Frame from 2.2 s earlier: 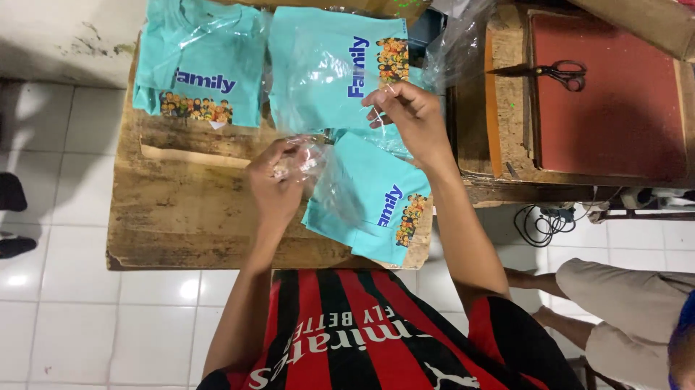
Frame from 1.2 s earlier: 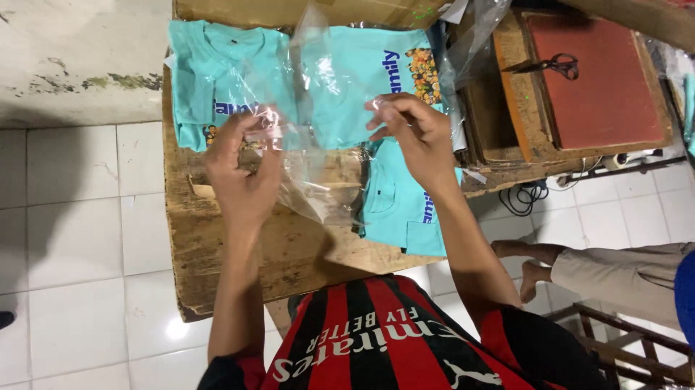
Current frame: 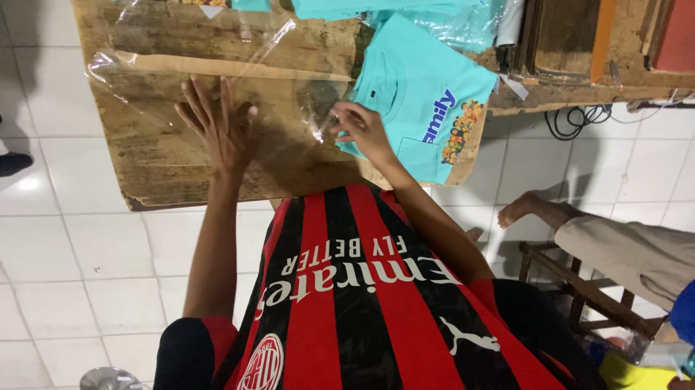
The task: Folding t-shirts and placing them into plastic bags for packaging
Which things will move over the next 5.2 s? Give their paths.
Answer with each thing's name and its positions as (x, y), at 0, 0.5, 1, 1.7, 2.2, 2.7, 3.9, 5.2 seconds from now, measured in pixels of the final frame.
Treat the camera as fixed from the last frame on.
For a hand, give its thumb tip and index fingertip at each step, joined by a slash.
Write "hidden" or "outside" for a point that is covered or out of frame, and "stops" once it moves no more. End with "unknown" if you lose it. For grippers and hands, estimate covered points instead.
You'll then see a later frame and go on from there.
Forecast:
clear plastic bag: (217, 92) (267, 117) stops
turquoise Family t-shirt: (418, 103) (412, 100) (421, 112) (416, 110) (399, 108) (411, 116) (418, 138) (415, 141)
left hand: (254, 106)/(222, 76) (366, 156)/(357, 156) (374, 150)/(372, 157) (373, 148)/(374, 161) (418, 167)/(416, 177) (411, 166)/(411, 170) (403, 186)/(397, 180) (408, 186)/(396, 175)
right hand: (345, 114)/(340, 106) (447, 141)/(465, 137) (461, 148)/(483, 136) (452, 126)/(453, 131) (471, 89)/(482, 79) (499, 99)/(500, 91) (471, 154)/(487, 137) (462, 151)/(457, 135)

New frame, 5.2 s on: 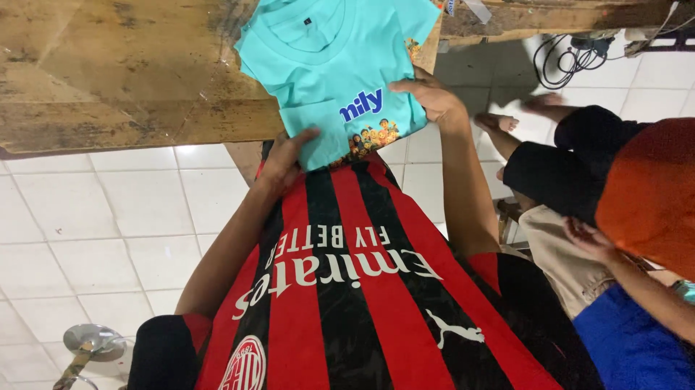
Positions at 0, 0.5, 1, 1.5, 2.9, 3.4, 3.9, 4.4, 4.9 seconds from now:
clear plastic bag: (130, 49) (130, 49) (130, 49) (130, 49) (93, 24) (106, 41) outside outside outside
turquoise Family t-shirt: (337, 76) (340, 41) (334, 62) (313, 31) (302, 47) (201, 68) (136, 19) outside (65, 6)
left hand: (318, 129)/(314, 118) (290, 78)/(255, 32) (297, 101)/(261, 80) (341, 115)/(328, 85) outside (179, 44)/(188, 31) (91, 104)/(65, 69) (89, 42)/(125, 51) (68, 51)/(142, 51)
right hand: (386, 86)/(388, 67) (410, 40)/outside (378, 85)/(383, 69) (300, 66)/(349, 35) (353, 98)/(319, 67) (237, 95)/(219, 86) (138, 81)/(170, 59) (119, 34)/outside (143, 30)/outside

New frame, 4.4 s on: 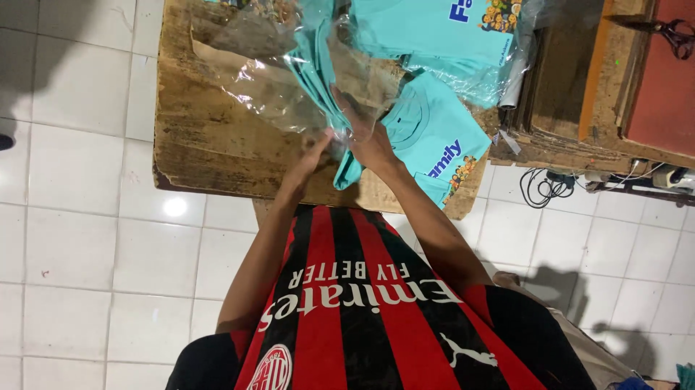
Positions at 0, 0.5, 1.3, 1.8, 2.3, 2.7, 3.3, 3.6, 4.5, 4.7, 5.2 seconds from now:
clear plastic bag: (299, 70) (295, 91) (296, 97) (294, 100) (304, 98) (304, 97) (303, 97) (316, 95) (329, 99) (330, 102) (323, 98)
turquoise Family t-shirt: (324, 87) (312, 101) (313, 99) (315, 97) (318, 98) (319, 97) (319, 101) (325, 98) (333, 102) (338, 105) (333, 98)
left hand: (334, 124)/(311, 130) (343, 128)/(333, 132) (356, 127)/(334, 138) (341, 135)/(329, 139) (334, 132)/(318, 141) (328, 148)/(286, 138) (361, 176)/(309, 137) (341, 167)/(307, 139) (328, 163)/(302, 134) (329, 163)/(302, 134) (335, 181)/(331, 168)
right hand: (336, 121)/(336, 85) (340, 121)/(331, 93) (330, 134)/(332, 126) (334, 144)/(336, 127) (320, 145)/(326, 127) (320, 141)/(328, 115) (330, 138)/(341, 117) (344, 142)/(345, 122) (369, 140)/(373, 137) (387, 136)/(384, 119) (324, 146)/(326, 123)

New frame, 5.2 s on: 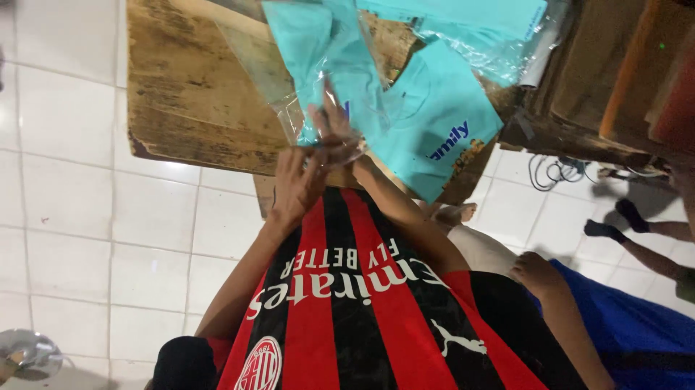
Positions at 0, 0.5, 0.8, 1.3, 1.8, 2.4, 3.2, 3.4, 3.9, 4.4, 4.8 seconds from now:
clear plastic bag: (315, 70) (296, 72) (293, 60) (296, 83) (299, 76) (309, 77) (405, 190) (428, 246) (422, 252) (292, 94) (304, 82)
turquoise Family t-shirt: (328, 70) (305, 74) (305, 64) (304, 85) (302, 77) (310, 78) (405, 190) (428, 246) (422, 252) (292, 94) (304, 82)
left hand: (324, 164)/(322, 151) (327, 176)/(331, 167) (324, 179)/(314, 162) (279, 9)/(277, 14) outside (296, 19)/outside (401, 127)/(402, 119) (450, 201)/(458, 192) (443, 202)/(452, 191) (271, 27)/(260, 1) (387, 164)/(376, 142)
right hand: (315, 125)/(318, 99) (252, 97)/(247, 75) (273, 97)/(263, 68) (255, 120)/(255, 80) (377, 118)/(362, 102) (393, 88)/(394, 88) (452, 234)/(452, 232) (462, 327)/(462, 330) (456, 306)/(455, 311) (385, 127)/(395, 131) (380, 133)/(381, 129)

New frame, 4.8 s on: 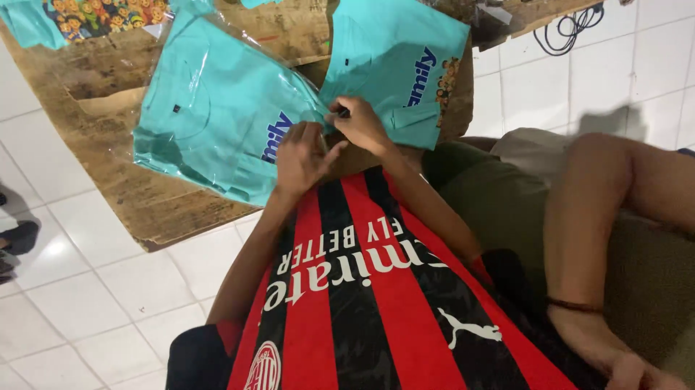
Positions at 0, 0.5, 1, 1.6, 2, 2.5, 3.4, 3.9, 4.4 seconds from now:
clear plastic bag: (228, 114) (225, 112) (225, 113) (233, 114) (232, 110) (235, 113) (241, 116) (238, 120) (196, 117)
turquoise Family t-shirt: (228, 114) (225, 112) (225, 113) (233, 114) (232, 110) (235, 113) (238, 116) (238, 120) (196, 117)
left hand: (343, 145)/(322, 131) (310, 123)/(304, 123) (295, 119)/(292, 122) (328, 148)/(309, 145) (317, 146)/(315, 149) (249, 135)/(253, 131) (140, 153)/(118, 139) (150, 158)/(119, 158) (92, 140)/(45, 143)
right hand: (327, 116)/(327, 110) (325, 110)/(326, 101) (329, 111)/(334, 105) (349, 98)/(348, 102) (334, 105)/(336, 116) (315, 118)/(315, 110) (345, 111)/(347, 109) (314, 92)/(317, 72) (298, 109)/(308, 113)

